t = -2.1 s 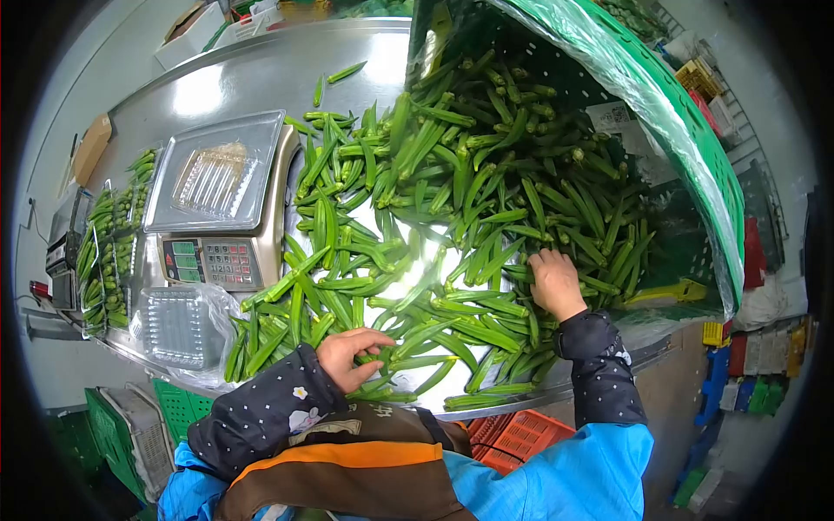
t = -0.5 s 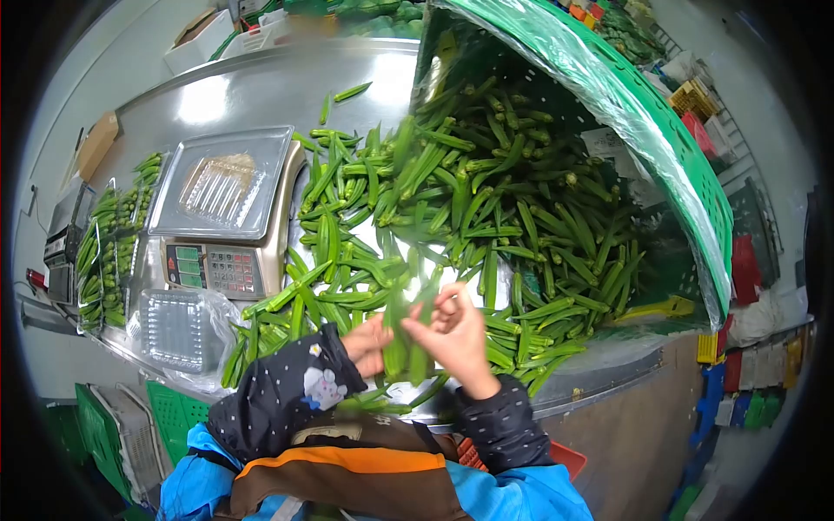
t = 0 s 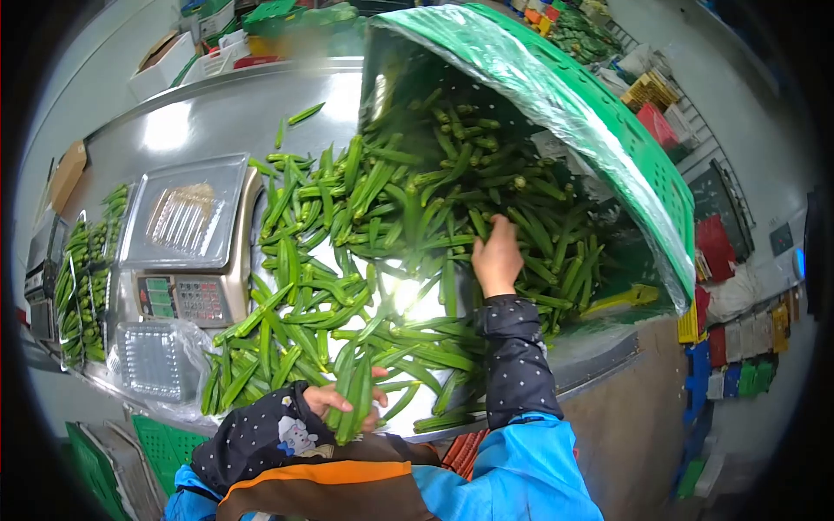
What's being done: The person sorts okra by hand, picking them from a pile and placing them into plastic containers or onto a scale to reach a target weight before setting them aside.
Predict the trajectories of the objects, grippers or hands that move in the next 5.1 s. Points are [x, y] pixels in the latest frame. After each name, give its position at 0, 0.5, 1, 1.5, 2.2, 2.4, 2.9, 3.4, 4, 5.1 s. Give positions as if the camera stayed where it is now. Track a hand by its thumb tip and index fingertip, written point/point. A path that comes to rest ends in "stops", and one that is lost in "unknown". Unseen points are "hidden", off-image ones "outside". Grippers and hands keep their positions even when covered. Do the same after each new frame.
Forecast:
bunch of okra pods: [352, 391] [354, 354] [349, 370] [353, 367] [299, 386] [308, 378] [315, 387] [323, 390] [339, 388] [335, 395]
left hand: [354, 407]/[386, 375] [364, 351]/[370, 330] [361, 379]/[373, 354] [367, 371]/[373, 345] [293, 392]/[318, 361] [306, 388]/[335, 349] [312, 388]/[335, 362] [323, 395]/[347, 362] [342, 396]/[366, 363] [318, 389]/[361, 374]
right hand: [481, 238]/[494, 222] [458, 314]/[461, 306] [554, 292]/[580, 268] [450, 343]/[480, 327] [440, 330]/[433, 318] [413, 349]/[424, 328] [442, 341]/[442, 338] [452, 367]/[458, 352] [393, 400]/[396, 378] [435, 389]/[443, 380]

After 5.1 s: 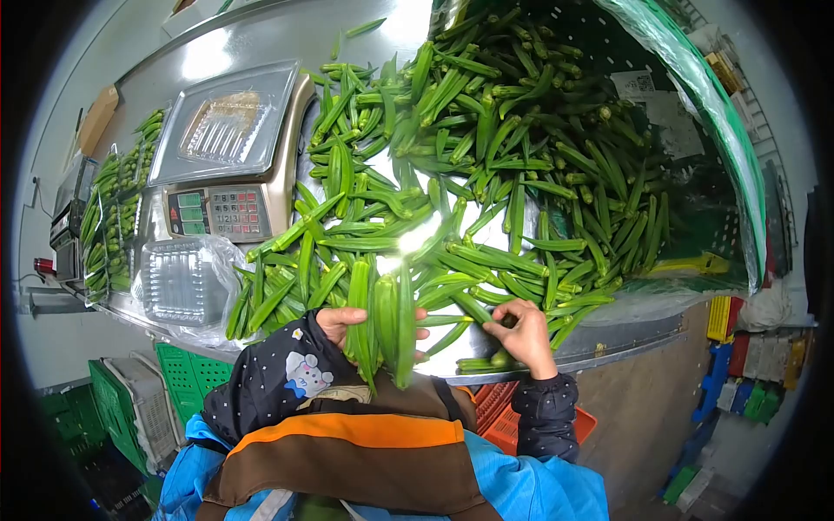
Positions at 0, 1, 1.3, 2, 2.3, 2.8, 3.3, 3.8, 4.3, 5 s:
clear plastic tray: [222, 130] [222, 130] [222, 130] [222, 130] [222, 130] [222, 130] [222, 130] [220, 128] [256, 129] [237, 119]
bunch of okra pods: [382, 322] [324, 302] [320, 299] [274, 269] [201, 158] [201, 131] [178, 138] [175, 134] [221, 128] [197, 132]
left hand: [364, 312]/[415, 299] [293, 297]/[349, 273] [295, 294]/[350, 270] [253, 286]/[272, 250] [186, 287]/[203, 253] [173, 304]/[192, 292] [194, 299]/[209, 290] [192, 301]/[204, 292] [154, 207]/[161, 191] [162, 157]/[172, 147]
right hand: [489, 327]/[499, 318] [485, 258]/[482, 237] [447, 244]/[431, 227] [268, 328]/[293, 249] [198, 201]/[205, 157] [206, 151]/[220, 87] [197, 162]/[194, 114] [201, 151]/[196, 132] [267, 125]/[283, 122] [263, 125]/[269, 107]

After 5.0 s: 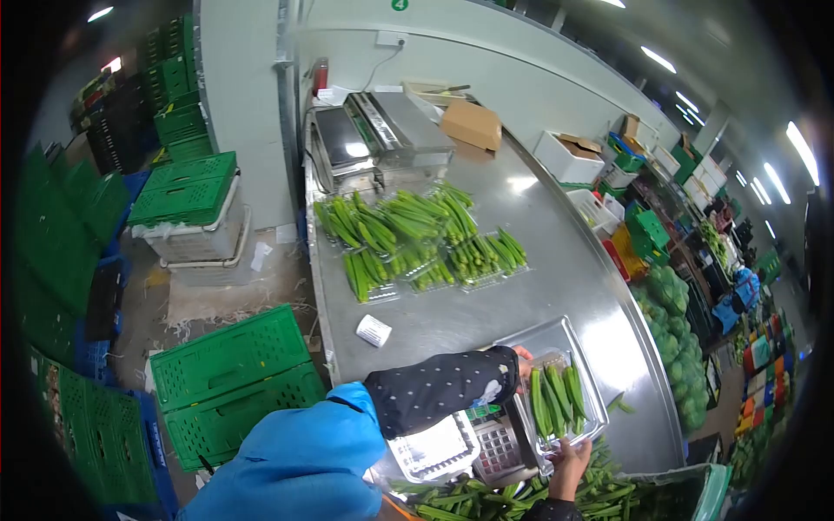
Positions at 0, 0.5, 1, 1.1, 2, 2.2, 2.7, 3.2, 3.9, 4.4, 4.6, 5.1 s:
clear plastic tray: [556, 397] [456, 336] [431, 261] [429, 232] [415, 214] [415, 217] [416, 204] [434, 207] stops
bunch of okra pods: [556, 397] [452, 332] [429, 255] [428, 227] [415, 211] [415, 214] [413, 200] [433, 204] stops
left hand: [532, 372]/[534, 362] [416, 341]/[429, 318] [399, 263]/[420, 254] [395, 237]/[415, 231] [388, 210]/[390, 217] [386, 243]/[390, 227] [421, 220]/[421, 213] [439, 234]/[436, 234] [441, 256]/[449, 241] [445, 404]/[453, 401] [451, 402]/[452, 401] [453, 396]/[455, 395]
right hand: [564, 440]/[577, 435] [480, 377]/[491, 368] [462, 305]/[473, 299] [457, 319]/[465, 312] [460, 428]/[470, 414] [458, 422]/[464, 423] [468, 433]/[473, 421] [469, 428]/[471, 421] [466, 434]/[469, 431] [473, 442]/[476, 438] [468, 444]/[472, 441] [472, 441]/[477, 432]

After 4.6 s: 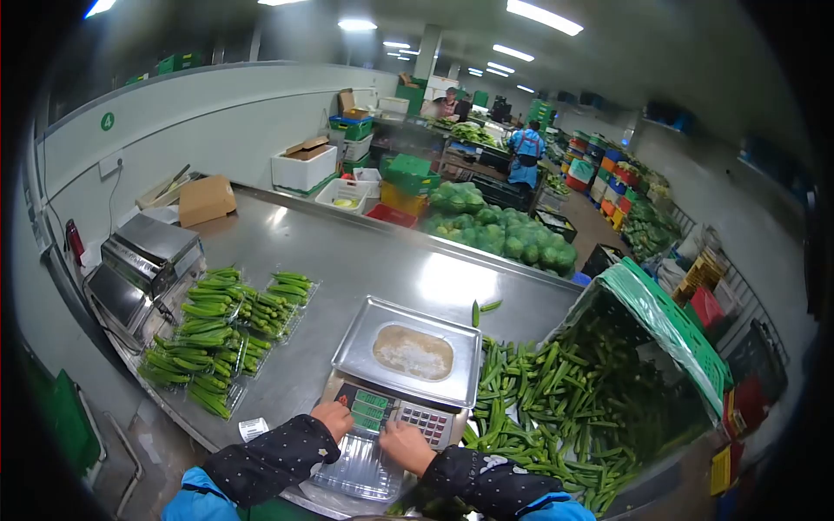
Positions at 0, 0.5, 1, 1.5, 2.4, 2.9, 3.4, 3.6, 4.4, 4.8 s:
clear plastic tray: [358, 462] [359, 460] [417, 354] stops
green crate with plastic liner: [645, 358] [645, 358] [645, 358] [645, 358] [645, 358] [645, 358] [645, 358] [645, 358] [655, 349] [655, 377]
left hand: [345, 429]/[345, 427] [343, 423]/[343, 422] [367, 457]/[361, 428] [383, 518]/[380, 502] [652, 508]/[670, 490] [508, 512]/[506, 505] [575, 428]/[579, 403] [639, 361]/[658, 333] [645, 352]/[652, 343] [640, 373]/[640, 363]
right hand: [391, 442]/[391, 438] [393, 438]/[388, 429] [455, 353]/[450, 344] [435, 405]/[435, 392] [492, 511]/[490, 508] [591, 412]/[591, 405] [689, 358]/[697, 344] [697, 389]/[707, 370] [715, 410]/[715, 399] [697, 444]/[700, 432]

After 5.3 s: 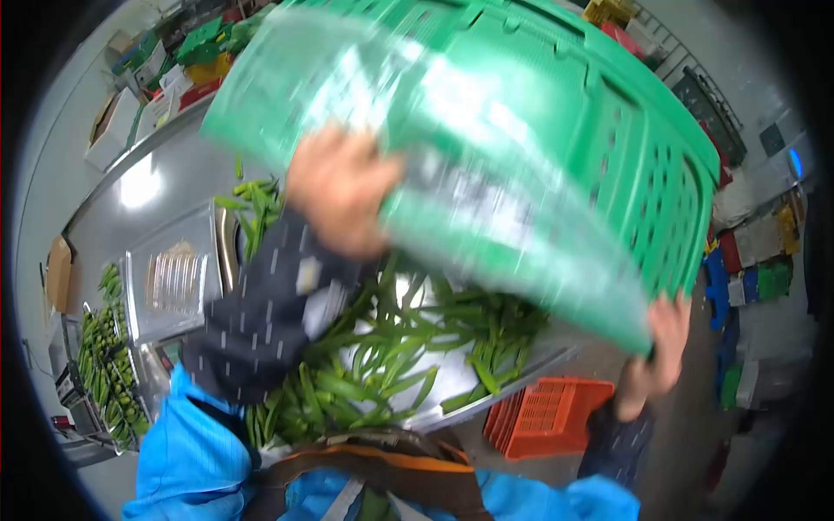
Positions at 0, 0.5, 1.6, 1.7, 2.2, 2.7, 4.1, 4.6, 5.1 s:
green crate with plastic liner: [502, 163] [509, 150] [494, 97] stops
bunch of okra pods: hidden hidden hidden hidden hidden hidden [306, 421] [305, 400] [307, 363]
left hand: [389, 200]/[375, 183] [402, 135]/[409, 110] [360, 280]/[357, 249] [354, 313]/[354, 281] [340, 403]/[335, 374] [339, 401]/[352, 401] [310, 401]/[319, 391] [305, 376]/[317, 365] [289, 342]/[309, 322]
right hand: [636, 338]/[642, 322] [664, 281]/[665, 263] [428, 243]/[428, 211] [443, 249]/[441, 221] [438, 286]/[429, 274] [359, 269]/[352, 252] [345, 275]/[340, 271] [342, 278]/[337, 272] [297, 305]/[303, 290]

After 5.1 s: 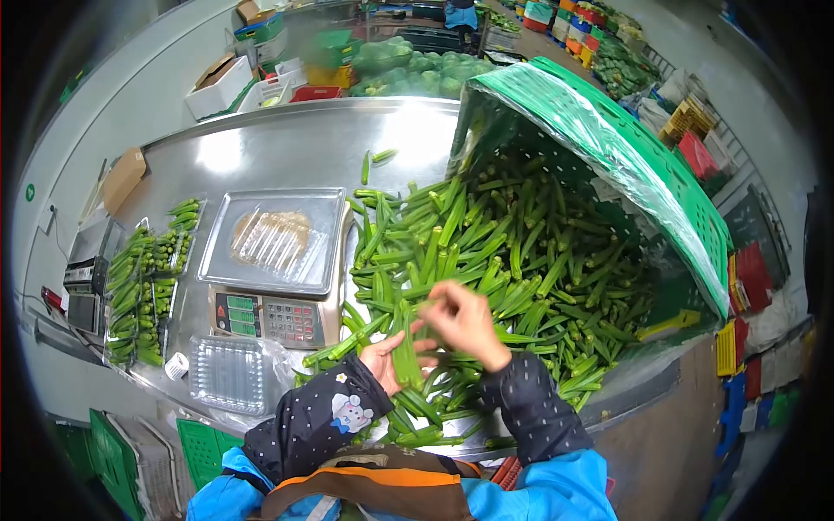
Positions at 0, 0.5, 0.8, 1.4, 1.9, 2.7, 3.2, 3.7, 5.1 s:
bunch of okra pods: [407, 359] [380, 380] [377, 369] [392, 415] [391, 419] [383, 419] [397, 416] [394, 415] [405, 412]
left hand: [401, 335]/[420, 325] [389, 376]/[392, 365] [385, 365]/[390, 352] [407, 400]/[411, 389] [405, 415]/[410, 401] [386, 420]/[402, 396] [396, 416]/[407, 386] [393, 403]/[402, 388] [397, 415]/[414, 393]
right hand: [429, 303]/[438, 293] [453, 223]/[470, 213] [453, 221]/[470, 203] [514, 324]/[518, 322] [501, 307]/[525, 302] [471, 381]/[480, 372] [435, 410]/[441, 400] [434, 397]/[446, 393] [419, 431]/[433, 418]

